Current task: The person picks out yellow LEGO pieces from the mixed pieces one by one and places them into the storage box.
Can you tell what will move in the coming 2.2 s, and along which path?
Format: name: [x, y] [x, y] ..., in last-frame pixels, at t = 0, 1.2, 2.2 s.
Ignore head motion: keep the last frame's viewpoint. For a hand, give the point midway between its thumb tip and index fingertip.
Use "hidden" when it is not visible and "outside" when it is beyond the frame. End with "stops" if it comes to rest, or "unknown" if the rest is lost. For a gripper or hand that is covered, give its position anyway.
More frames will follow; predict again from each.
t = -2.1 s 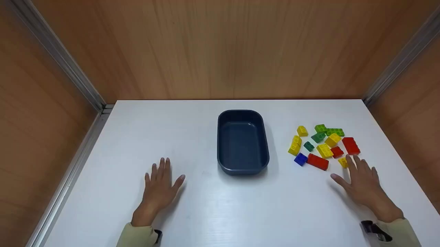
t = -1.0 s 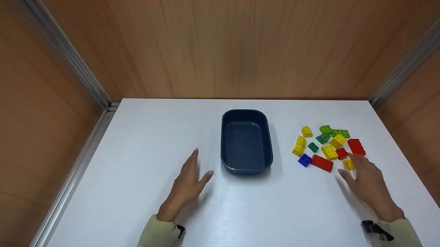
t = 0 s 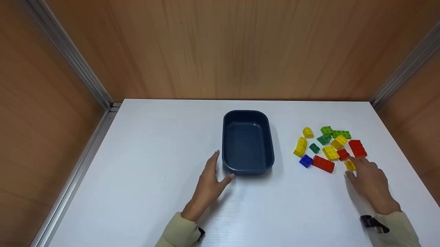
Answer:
small flat yellow LEGO brick: [350, 165] [349, 166] [337, 155]
right hand: [345, 168] [346, 168] [332, 158]

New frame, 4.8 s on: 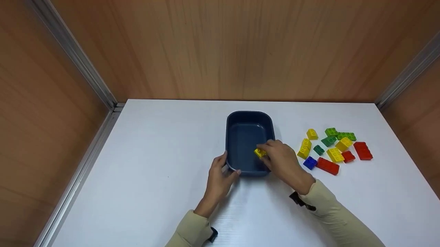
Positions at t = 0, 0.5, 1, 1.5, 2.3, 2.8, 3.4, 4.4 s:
small flat yellow LEGO brick: [260, 152] [253, 154] [251, 150] [250, 145] [243, 137] [242, 133] [239, 129] [236, 135]
right hand: [256, 154] [249, 155] [247, 151] [245, 147] [239, 139] [238, 134] [234, 130] [235, 135]

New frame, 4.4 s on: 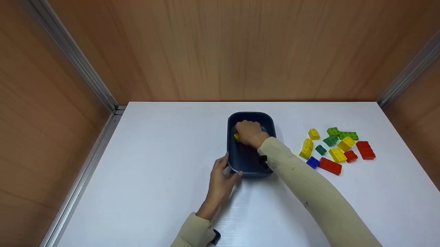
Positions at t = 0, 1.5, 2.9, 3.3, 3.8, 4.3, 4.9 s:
right hand: [236, 136] [241, 135] [272, 135] [284, 140] [294, 145] [300, 150] [301, 153]

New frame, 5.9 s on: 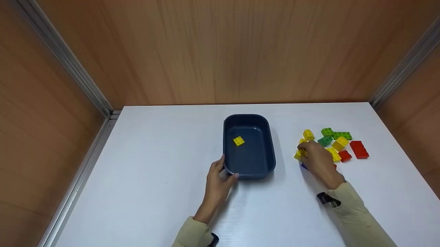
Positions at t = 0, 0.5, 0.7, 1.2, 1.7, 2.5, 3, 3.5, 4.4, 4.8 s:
yellow square LEGO brick: [300, 154] [294, 150] [291, 147] [284, 142] [278, 141] [267, 138] [258, 138] [251, 140] [243, 141] [241, 146]
right hand: [297, 155] [292, 149] [290, 147] [282, 142] [275, 140] [262, 138] [253, 137] [245, 140] [237, 138] [236, 142]

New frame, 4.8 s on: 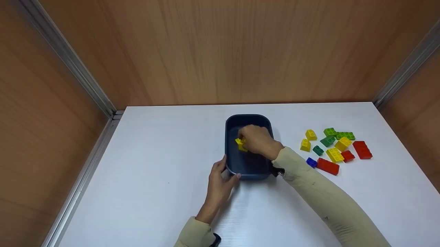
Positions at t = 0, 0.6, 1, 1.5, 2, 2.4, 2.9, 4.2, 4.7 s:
right hand: [238, 142] [236, 146] [237, 146] [238, 147] [239, 142] [250, 141] [276, 143] [303, 145] [303, 146]

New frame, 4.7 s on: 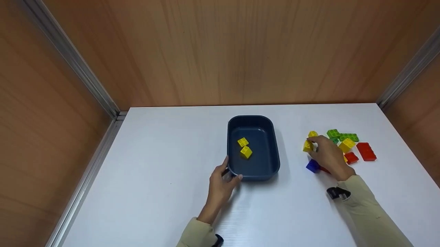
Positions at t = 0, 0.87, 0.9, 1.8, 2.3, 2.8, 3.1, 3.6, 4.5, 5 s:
yellow square LEGO brick: [308, 146] [308, 148] [308, 148] [299, 140] [291, 136] [282, 135] [275, 133] [263, 132] [253, 129] [252, 129]
right hand: [306, 147] [304, 148] [304, 147] [296, 139] [288, 135] [279, 134] [272, 131] [259, 130] [249, 126] [248, 127]

